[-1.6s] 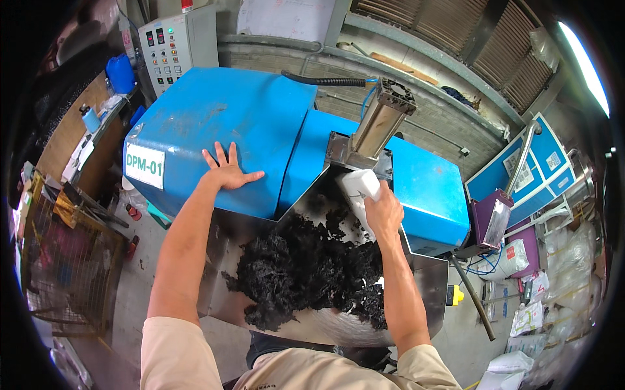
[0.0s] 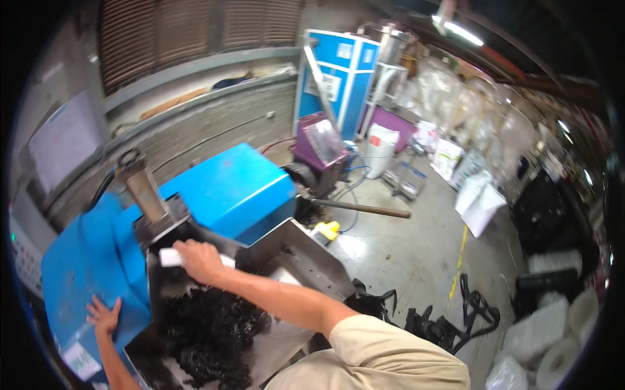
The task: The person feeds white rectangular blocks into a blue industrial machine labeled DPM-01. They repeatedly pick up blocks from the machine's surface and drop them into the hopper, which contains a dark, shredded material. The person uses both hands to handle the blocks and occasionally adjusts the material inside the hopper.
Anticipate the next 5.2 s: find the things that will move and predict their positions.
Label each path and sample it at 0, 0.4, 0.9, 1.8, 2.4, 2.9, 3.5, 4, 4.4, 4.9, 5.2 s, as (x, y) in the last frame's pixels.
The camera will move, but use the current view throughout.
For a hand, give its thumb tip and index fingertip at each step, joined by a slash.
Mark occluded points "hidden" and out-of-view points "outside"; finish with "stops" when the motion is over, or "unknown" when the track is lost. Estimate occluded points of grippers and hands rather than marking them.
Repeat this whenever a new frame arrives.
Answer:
white foam block: (186, 258) (254, 266) (322, 269) (318, 278) (313, 286) (248, 289) (275, 278) (269, 284) (268, 283) (221, 294) (210, 282)
right hand: (188, 261)/(182, 249) (275, 282)/(277, 256) (340, 288)/(347, 267) (349, 290)/(350, 270) (348, 294)/(341, 275) (284, 300)/(274, 281) (303, 288)/(299, 267) (298, 294)/(293, 275) (296, 294)/(291, 275) (255, 300)/(239, 283) (234, 299)/(216, 285)

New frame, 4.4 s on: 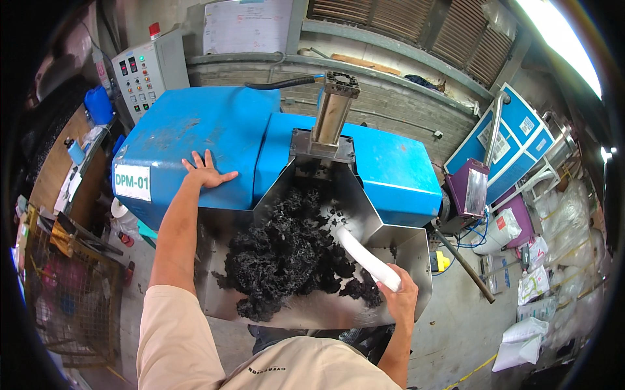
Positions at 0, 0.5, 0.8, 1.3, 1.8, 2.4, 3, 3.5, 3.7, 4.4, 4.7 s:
white foam block: (368, 258) (328, 237) (322, 221) (321, 204) (321, 179) (326, 176) (311, 171) (317, 211) (315, 211) (324, 206) (383, 254)
right hand: (380, 284)/(391, 266) (349, 262)/(352, 240) (328, 249)/(325, 227) (324, 221)/(323, 202) (319, 179)/(320, 165) (330, 186)/(337, 167) (313, 176)/(316, 165) (320, 227)/(315, 205) (313, 234)/(310, 213) (338, 226)/(345, 209) (400, 273)/(412, 260)

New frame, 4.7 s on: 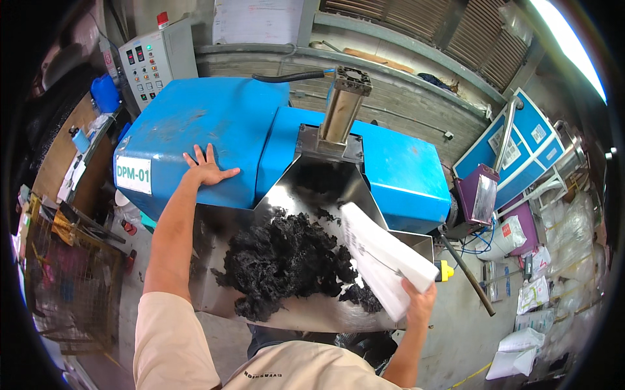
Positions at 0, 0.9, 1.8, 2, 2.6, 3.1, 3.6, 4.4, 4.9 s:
white foam block: (386, 259) (419, 327) (368, 221) (380, 252) (390, 273) (387, 264) (389, 267) (380, 260) (339, 182)
right hand: (402, 281)/(416, 268) (436, 340)/(449, 324) (383, 215)/(393, 208) (394, 243)/(402, 234) (423, 272)/(431, 261) (414, 265)/(434, 246) (408, 296)/(436, 251) (397, 270)/(412, 263) (351, 179)/(363, 170)

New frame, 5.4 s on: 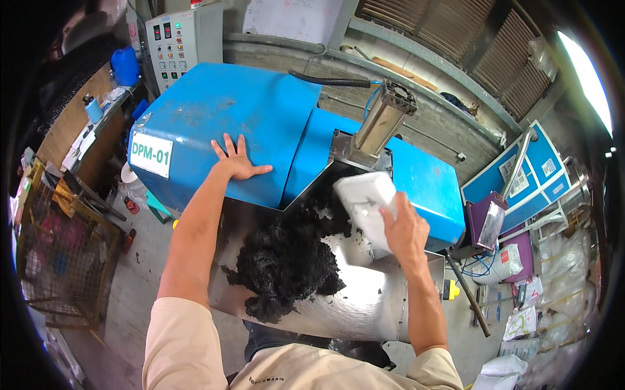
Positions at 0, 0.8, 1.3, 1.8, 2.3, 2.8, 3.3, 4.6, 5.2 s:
white foam block: (369, 208) (339, 192) (347, 185) (358, 180) (343, 221) (352, 209) (398, 274) (408, 289) (379, 256)
right hand: (382, 211)/(395, 202) (350, 205)/(350, 188) (361, 201)/(362, 183) (371, 189)/(377, 174) (345, 239)/(342, 215) (362, 229)/(361, 206) (410, 302)/(425, 294) (418, 317)/(435, 310) (365, 308)/(384, 292)

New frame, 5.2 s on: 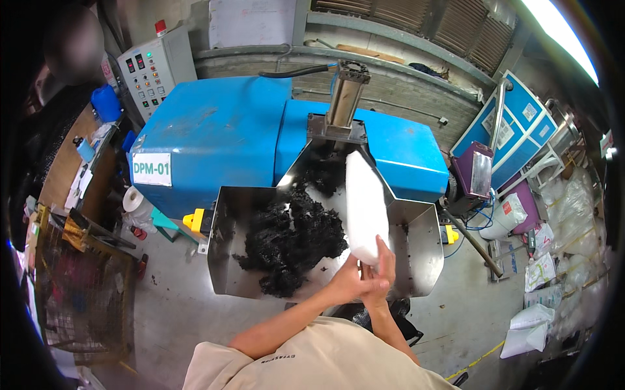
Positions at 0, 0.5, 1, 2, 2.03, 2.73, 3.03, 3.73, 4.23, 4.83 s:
white foam block: (365, 207) (340, 218) (363, 233) (349, 263) (346, 265) (324, 259) (329, 217) (315, 187) (356, 159) (330, 173)
pile of black shredded material: (291, 239) (291, 239) (291, 239) (291, 239) (291, 239) (285, 233) (276, 237) (273, 246) stops
left hand: (384, 277)/(375, 246) (342, 253)/(343, 247) (359, 279)/(337, 245) (309, 256)/(306, 244) (293, 252)/(289, 239) (225, 257)/(209, 252) (225, 259)/(210, 253) (227, 261)/(211, 256) (227, 258)/(213, 255) (225, 265)/(212, 262)
right hand: (366, 259)/(379, 239) (337, 276)/(346, 248) (380, 264)/(403, 248) (377, 300)/(376, 274) (375, 303)/(373, 276) (343, 296)/(336, 270) (341, 252)/(340, 222) (321, 208)/(319, 181) (382, 174)/(378, 157) (348, 181)/(346, 178)

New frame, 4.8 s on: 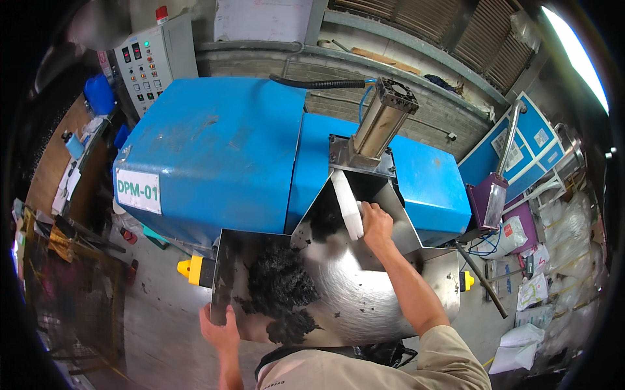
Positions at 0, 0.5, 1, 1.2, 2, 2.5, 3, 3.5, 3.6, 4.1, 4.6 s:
white foam block: (347, 204) (371, 201) (386, 292) (383, 294) (395, 284) (392, 277) (323, 334) (414, 273) (404, 283) (376, 294) (346, 282)
pile of black shredded material: (280, 290) (280, 290) (280, 290) (280, 290) (280, 290) (280, 290) (281, 279) (301, 278) (301, 278) (295, 283) (283, 280)
right hand: (366, 215)/(365, 211) (389, 224)/(389, 214) (391, 316)/(397, 303) (411, 319)/(396, 307) (426, 310)/(426, 302) (419, 316)/(426, 301) (365, 343)/(367, 328) (429, 306)/(439, 296) (431, 309)/(439, 299) (400, 322)/(414, 303) (372, 304)/(356, 284)

